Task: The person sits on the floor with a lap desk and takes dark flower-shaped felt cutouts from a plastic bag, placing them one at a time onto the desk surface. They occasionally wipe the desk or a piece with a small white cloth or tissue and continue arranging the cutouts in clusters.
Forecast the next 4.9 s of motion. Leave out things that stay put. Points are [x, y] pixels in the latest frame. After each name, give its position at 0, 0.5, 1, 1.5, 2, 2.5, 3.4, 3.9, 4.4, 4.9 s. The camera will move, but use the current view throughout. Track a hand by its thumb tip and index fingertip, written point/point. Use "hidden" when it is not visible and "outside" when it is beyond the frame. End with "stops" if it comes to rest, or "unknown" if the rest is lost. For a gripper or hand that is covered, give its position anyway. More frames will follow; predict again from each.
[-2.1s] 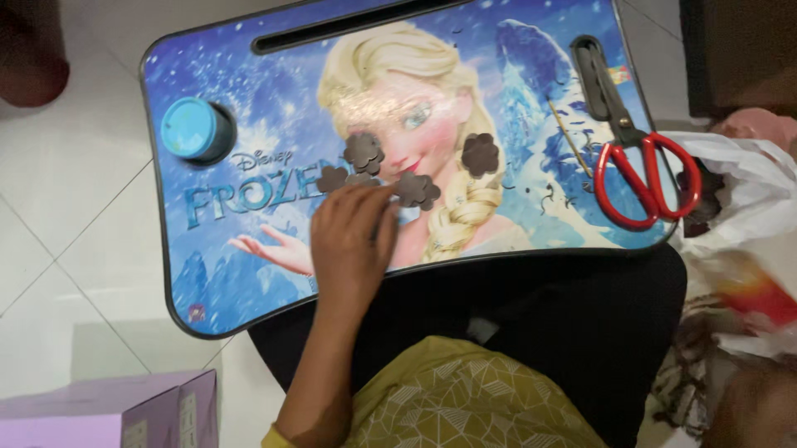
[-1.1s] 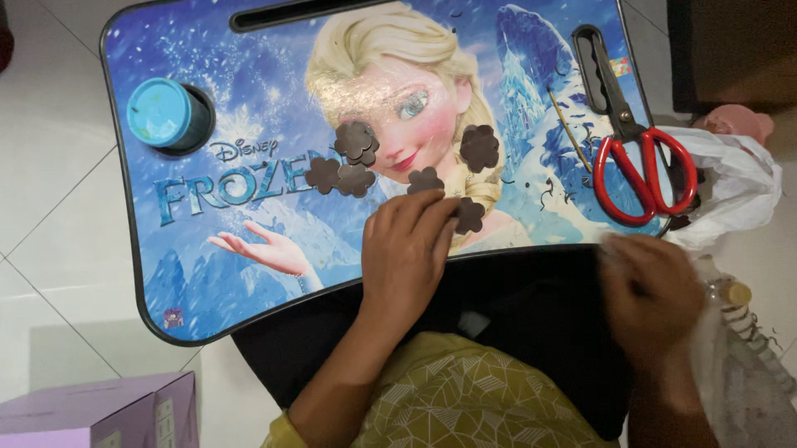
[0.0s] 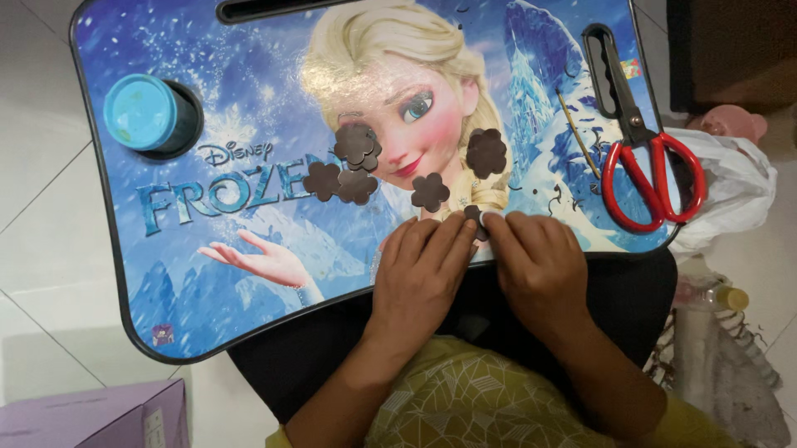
small white cloth: [486, 219] [484, 225] [473, 208] [493, 224] [488, 250] [497, 228] [527, 241] [484, 237] [481, 227] [478, 245]
left hand: [469, 250]/[470, 220] [470, 249]/[469, 219] [470, 247]/[469, 217] [461, 210]/[457, 192] [469, 211]/[463, 200] [470, 211]/[464, 200] [475, 257]/[474, 239] [467, 274]/[463, 236] stops
right hand: [497, 242]/[489, 217] [504, 240]/[491, 217] [490, 227]/[481, 202] [503, 245]/[497, 221] [512, 271]/[493, 243] [509, 258]/[493, 233] [538, 248]/[535, 232] [503, 259]/[492, 234] [496, 255]/[483, 226] [494, 278]/[480, 249]

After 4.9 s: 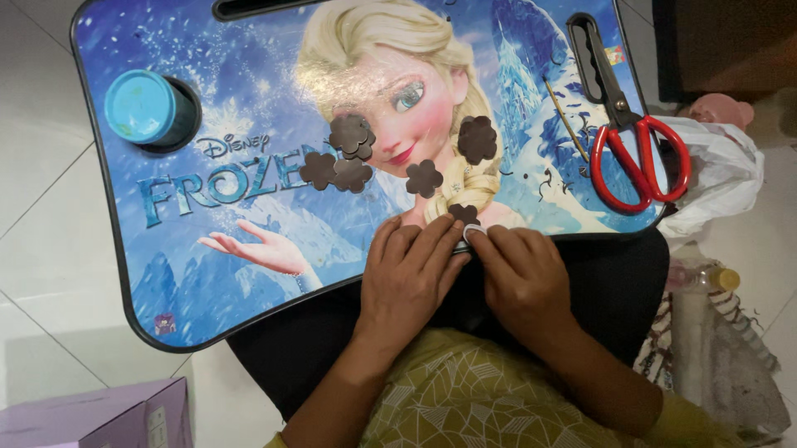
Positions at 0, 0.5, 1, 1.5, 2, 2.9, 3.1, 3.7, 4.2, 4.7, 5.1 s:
small white cloth: [472, 231] [474, 239] [567, 231] [517, 221] [471, 210] [465, 228] [479, 234] [507, 225] [498, 228] [471, 238] [474, 240]
dark flower-shaped cutout: [463, 220] [464, 220] [503, 184] [551, 140] stops
dark flower-shaped cutout: [423, 178] [423, 178] [445, 198] [466, 217] [461, 219] [467, 215] [464, 216] [468, 201] [466, 224] stops
left hand: [461, 256]/[457, 222] [461, 257]/[455, 223] [480, 186]/[489, 155] [454, 228]/[456, 203] [461, 210]/[454, 195] [462, 211]/[453, 197] [463, 211]/[454, 197] [461, 210]/[455, 198] [458, 263]/[455, 236] stops
right hand: [489, 263]/[474, 234] [493, 262]/[478, 240] [576, 244]/[576, 225] [526, 239]/[524, 217] [486, 235]/[475, 210] [483, 257]/[467, 229] [496, 255]/[480, 228] [520, 239]/[516, 219] [510, 248]/[504, 223] [491, 269]/[476, 238] [495, 269]/[476, 243]

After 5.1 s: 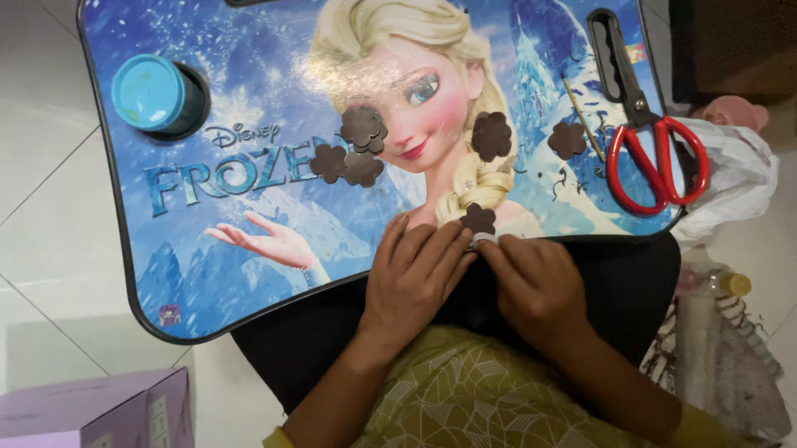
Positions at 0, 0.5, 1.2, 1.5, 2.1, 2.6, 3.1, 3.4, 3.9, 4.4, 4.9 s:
small white cloth: [483, 239] [493, 227] [483, 215] [486, 215] [481, 225] [477, 237] [483, 237] [495, 266] [538, 270] [770, 339] [710, 292]
clear plastic bottle with yellow cap: [709, 280] [709, 280] [709, 280] [709, 280] [709, 280] [709, 280] [709, 280] [709, 280] [709, 280] [709, 280] [692, 287]
dark flower-shaped cutout: [478, 220] [478, 221] [475, 216] [475, 217] [482, 215] [484, 219] [484, 219] [490, 211] [471, 124] stops
dark flower-shaped cutout: [362, 168] [362, 168] [362, 168] [362, 168] [362, 168] [362, 168] [362, 168] [362, 168] [361, 165] [368, 191] [445, 207]
left hand: [467, 257]/[465, 229] [461, 265]/[470, 236] [461, 267]/[470, 234] [462, 265]/[470, 230] [467, 217]/[466, 199] [468, 220]/[465, 210] [471, 222]/[479, 201] [475, 209]/[475, 196] [395, 190]/[382, 159] [380, 209]/[379, 188] [446, 241]/[451, 212]
right hand: [503, 268]/[485, 241] [507, 268]/[493, 226] [493, 246]/[480, 209] [501, 247]/[486, 213] [502, 259]/[480, 226] [493, 278]/[476, 237] [505, 270]/[485, 238] [511, 287]/[495, 265] [547, 303]/[539, 273] [765, 364]/[776, 340] [694, 312]/[715, 292]

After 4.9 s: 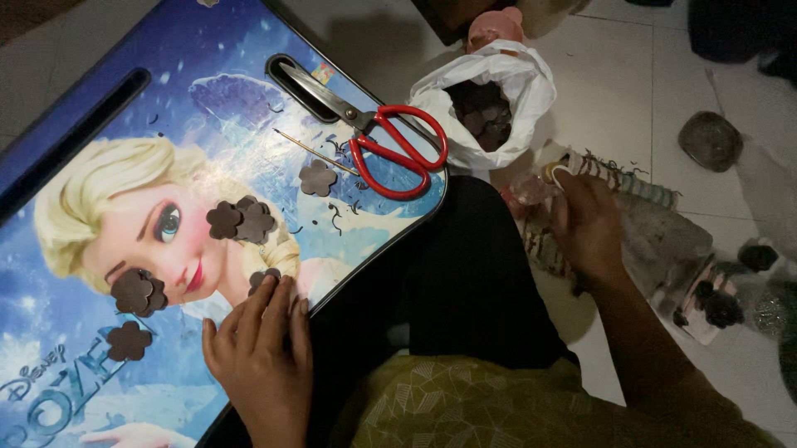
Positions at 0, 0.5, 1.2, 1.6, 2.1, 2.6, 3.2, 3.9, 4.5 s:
small white cloth: [559, 175] hidden hidden [435, 218] [311, 265] [294, 261] [303, 264] [337, 251] [325, 271]
clear plastic bottle with yellow cap: [533, 188] [556, 183] [532, 191] [508, 200] stops
dark flower-shaped cutout: [265, 285] [274, 283] [282, 266] [285, 265] [286, 262] [283, 262] [285, 262] [293, 274] [302, 271]
left hand: [301, 304]/[284, 279] [279, 321]/[251, 294] [307, 295]/[280, 272] [314, 290]/[284, 267] [315, 290]/[288, 266] [317, 292]/[291, 269] [316, 293]/[290, 268] [303, 293]/[274, 261] [297, 275]/[291, 255]
right hand: [561, 199]/[561, 174] [610, 183]/[617, 188] [573, 184]/[578, 177] [438, 229]/[435, 217] [329, 269]/[300, 257] [313, 262]/[281, 251] [322, 270]/[288, 256] [354, 252]/[324, 242] [349, 273]/[315, 268]

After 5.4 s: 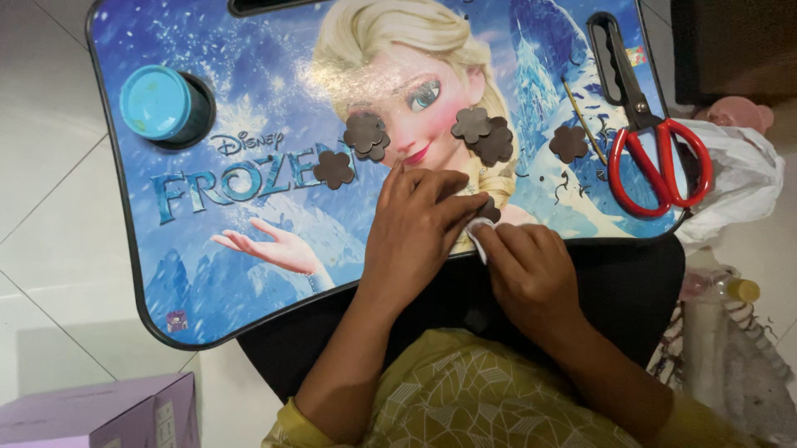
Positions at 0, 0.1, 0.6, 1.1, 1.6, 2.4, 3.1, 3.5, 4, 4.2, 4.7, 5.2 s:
small white cloth: [478, 235] [491, 233] [532, 224] [533, 229] [495, 233] [481, 215] [472, 213] [492, 221] [491, 219] [480, 204] [512, 226] [485, 242]
left hand: [472, 219]/[482, 197] [471, 217]/[483, 189] [476, 220]/[483, 202] [462, 255]/[475, 222] [480, 264]/[481, 228] [477, 263]/[478, 227] [472, 266]/[473, 235] [472, 267]/[481, 228] [469, 265]/[478, 226] [469, 264]/[477, 227] [481, 246]/[478, 197] [483, 203]/[477, 171]
right hand: [493, 249]/[477, 226] [505, 243]/[491, 220] [533, 228]/[528, 204] [534, 239]/[529, 214] [506, 248]/[496, 220] [495, 233]/[480, 202] [490, 242]/[470, 212] [506, 242]/[493, 210] [502, 232]/[490, 205] [492, 226]/[480, 197] [528, 240]/[514, 214] [500, 264]/[486, 241]

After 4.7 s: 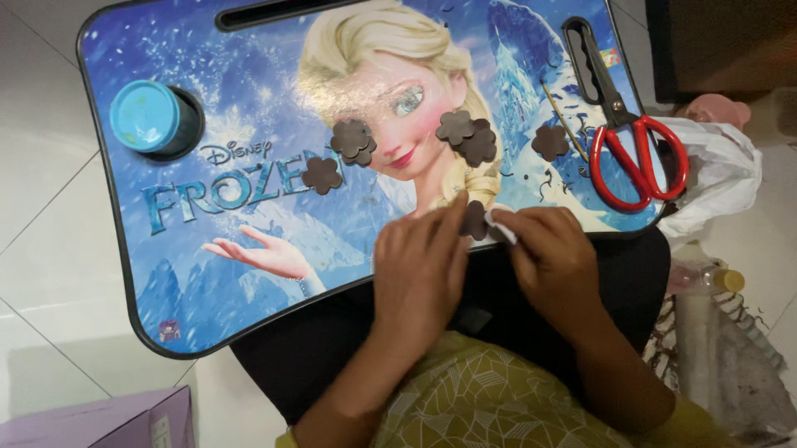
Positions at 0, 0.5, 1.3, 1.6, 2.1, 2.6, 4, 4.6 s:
small white cloth: [499, 225] [474, 241] [513, 243] [514, 241] [508, 244] [488, 236] [470, 237] [461, 214]
dark flower-shaped cutout: [473, 220] [473, 220] [477, 223] [470, 204] [459, 172] stops
dark flower-shaped cutout: [352, 139] [352, 139] [352, 139] [352, 139] [369, 154] [450, 213] stops
left hand: [470, 246]/[464, 197] [470, 203]/[463, 172] [482, 226]/[476, 209] [473, 156]/[462, 121] [389, 160]/[363, 129] [461, 260]/[442, 218] stops
right hand: [516, 238]/[500, 213] [490, 263]/[475, 241] [535, 258]/[515, 234] [534, 254]/[513, 229] [526, 253]/[508, 231] [501, 253]/[484, 224] [486, 254]/[469, 228] [473, 230]/[461, 201]

